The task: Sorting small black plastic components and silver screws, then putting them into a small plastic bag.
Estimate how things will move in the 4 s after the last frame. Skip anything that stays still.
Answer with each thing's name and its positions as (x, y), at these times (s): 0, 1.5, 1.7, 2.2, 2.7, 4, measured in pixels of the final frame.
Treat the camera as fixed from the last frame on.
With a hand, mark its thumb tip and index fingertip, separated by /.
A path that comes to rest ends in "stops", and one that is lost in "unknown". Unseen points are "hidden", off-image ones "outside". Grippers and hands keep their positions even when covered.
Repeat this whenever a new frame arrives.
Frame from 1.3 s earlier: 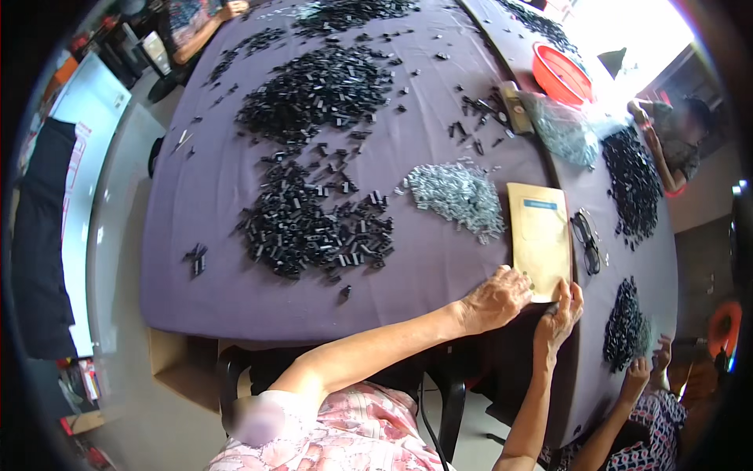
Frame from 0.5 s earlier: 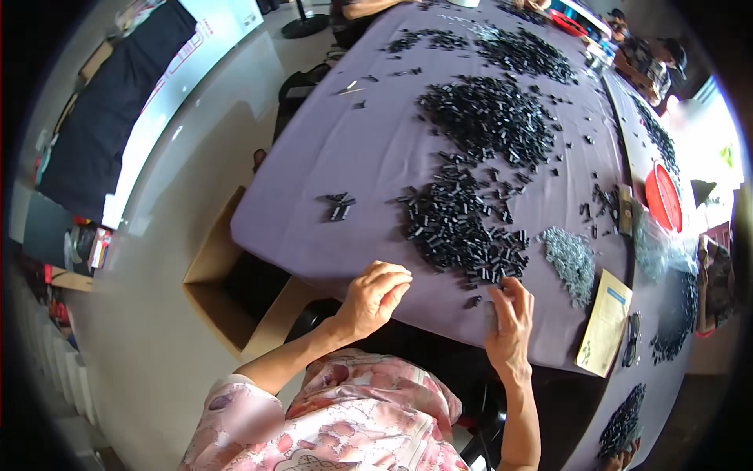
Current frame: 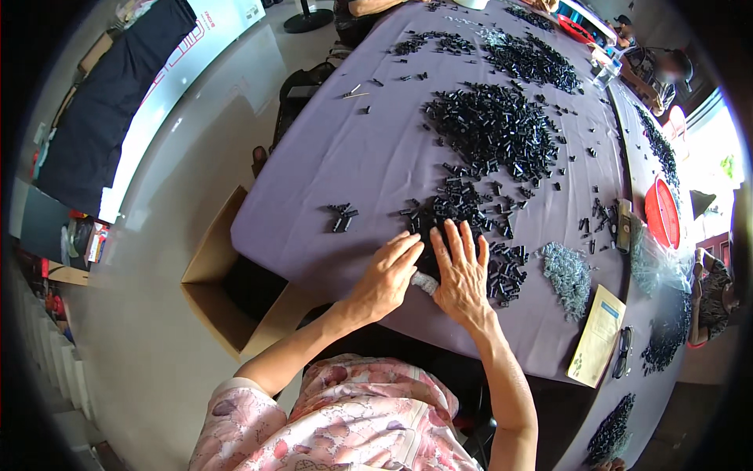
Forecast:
small black plastic component: hidden hidden hidden (463, 325) (457, 312) (473, 303)
left hand: (413, 268)/(419, 245) (402, 268)/(411, 255) (420, 296)/(429, 286) (460, 324)/(466, 318) (457, 307)/(459, 308) (471, 297)/(475, 297)
right hand: (429, 271)/(436, 229) (420, 299)/(421, 290) (428, 301)/(430, 290) (467, 345)/(470, 325) (510, 339)/(511, 318) (490, 323)/(497, 305)

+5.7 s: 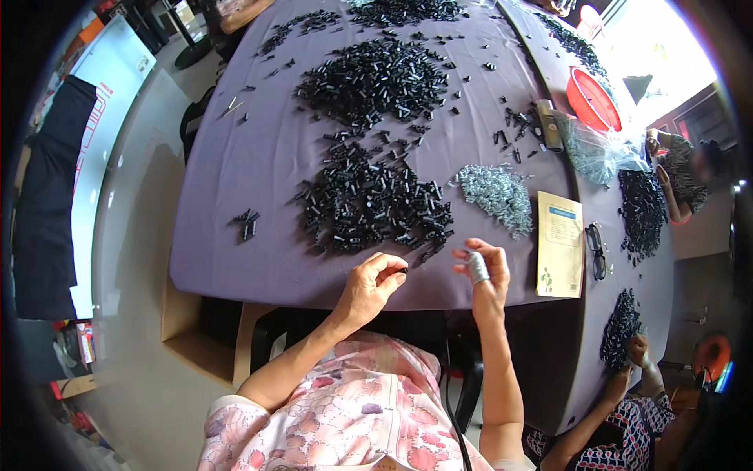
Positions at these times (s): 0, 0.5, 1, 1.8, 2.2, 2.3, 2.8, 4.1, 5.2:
small black plastic component: (402, 270) (405, 270) (406, 267) (407, 266) (413, 265) (410, 263) (411, 263) (420, 262) (421, 257)
left hand: (402, 275)/(405, 266) (404, 275)/(406, 269) (404, 273)/(408, 265) (405, 272)/(410, 264) (408, 267)/(412, 259) (407, 266)/(412, 258) (406, 268)/(411, 260) (414, 268)/(415, 262) (411, 253)/(416, 253)
right hand: (472, 257)/(474, 252) (500, 230)/(502, 227) (458, 270)/(451, 252) (423, 276)/(416, 261) (432, 271)/(428, 254) (434, 272)/(428, 257) (426, 279)/(419, 261) (443, 274)/(429, 261) (416, 274)/(420, 245)

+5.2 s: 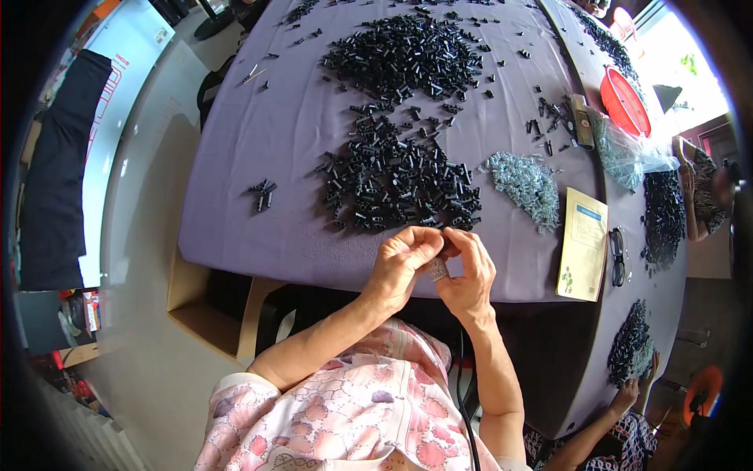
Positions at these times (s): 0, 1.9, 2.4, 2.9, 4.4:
small black plastic component: (446, 243) (366, 220) (289, 213) (269, 200) hidden
left hand: (436, 237)/(441, 238) (361, 226)/(363, 217) (289, 219)/(283, 211) (270, 206)/(264, 197) (444, 243)/(454, 229)
right hand: (439, 260)/(447, 230) (509, 209)/(503, 189) (507, 198)/(506, 191) (508, 207)/(506, 197) (482, 272)/(481, 247)

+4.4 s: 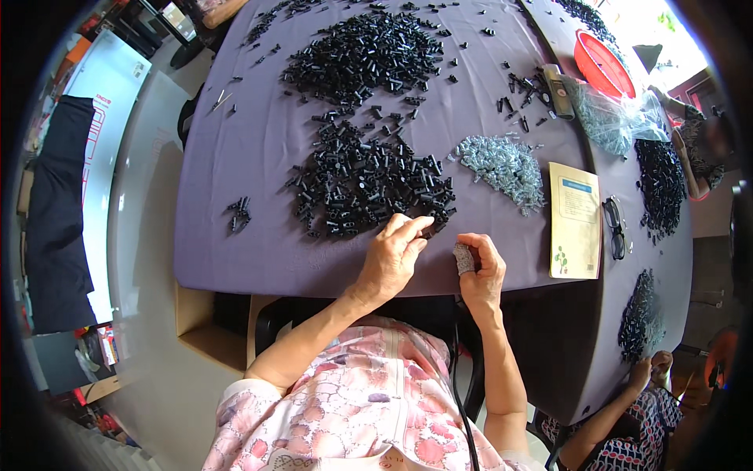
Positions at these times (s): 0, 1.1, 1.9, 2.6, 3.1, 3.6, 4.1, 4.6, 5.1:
small black plastic component: (427, 232) (399, 211) (404, 235) (392, 232) (392, 232) (414, 245) (410, 251) (414, 253) (417, 253)
left hand: (421, 240)/(429, 224) (391, 210)/(396, 206) (395, 235)/(400, 228) (385, 233)/(389, 227) (384, 234)/(391, 227) (400, 246)/(405, 239) (402, 257)/(406, 239) (403, 260)/(408, 246) (412, 260)/(415, 247)
right hand: (468, 264)/(462, 239) (444, 246)/(434, 219) (489, 223)/(478, 196) (462, 174)/(444, 158) (454, 199)/(450, 186) (445, 264)/(427, 241) (447, 273)/(427, 246) stops

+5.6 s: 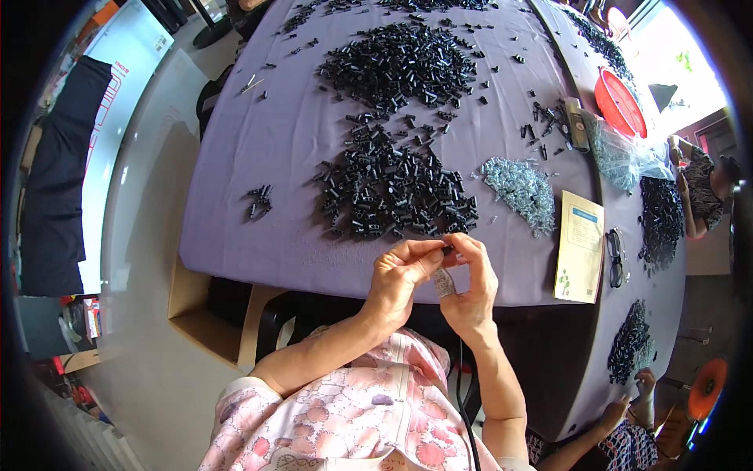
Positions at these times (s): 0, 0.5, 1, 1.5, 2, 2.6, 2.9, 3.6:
small black plastic component: (447, 250) (440, 251) (441, 253) (440, 253) (430, 248) (417, 241) (312, 212) (274, 209)
left hand: (432, 252)/(438, 242) (432, 253)/(433, 248) (431, 247)/(437, 245) (429, 251)/(434, 246) (424, 248)/(426, 245) (408, 240)/(414, 235) (312, 218)/(309, 207) (357, 231)/(358, 224)
right hand: (446, 272)/(453, 236) (443, 278)/(442, 244) (438, 265)/(441, 233) (438, 268)/(437, 237) (434, 267)/(436, 233) (505, 231)/(498, 213) (509, 232)/(505, 215) (509, 242)/(502, 221)

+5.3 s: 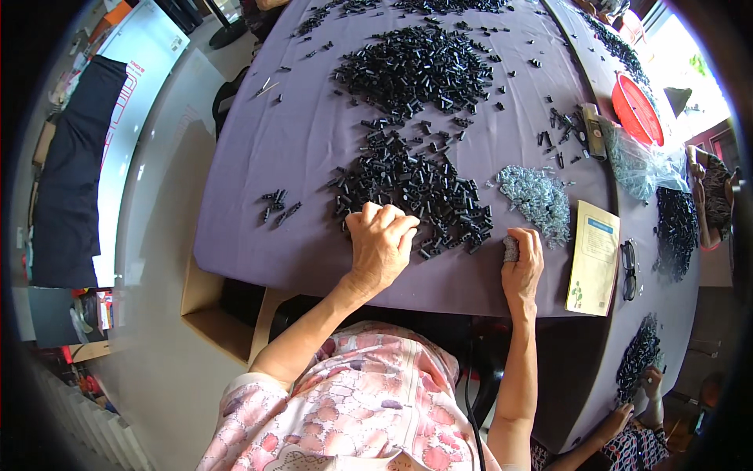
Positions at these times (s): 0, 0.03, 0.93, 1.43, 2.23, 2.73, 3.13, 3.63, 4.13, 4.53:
small black plastic component: hidden hidden hidden hidden (426, 257) (432, 277) (444, 284) (438, 278) (439, 275) (436, 267)
left hand: (411, 228)/(413, 225) (412, 230)/(414, 226) (418, 227)/(419, 221) (416, 230)/(419, 220) (424, 261)/(424, 254) (427, 280)/(429, 273) (441, 290)/(444, 281) (437, 283)/(438, 273) (438, 281)/(438, 272) (437, 274)/(442, 262)

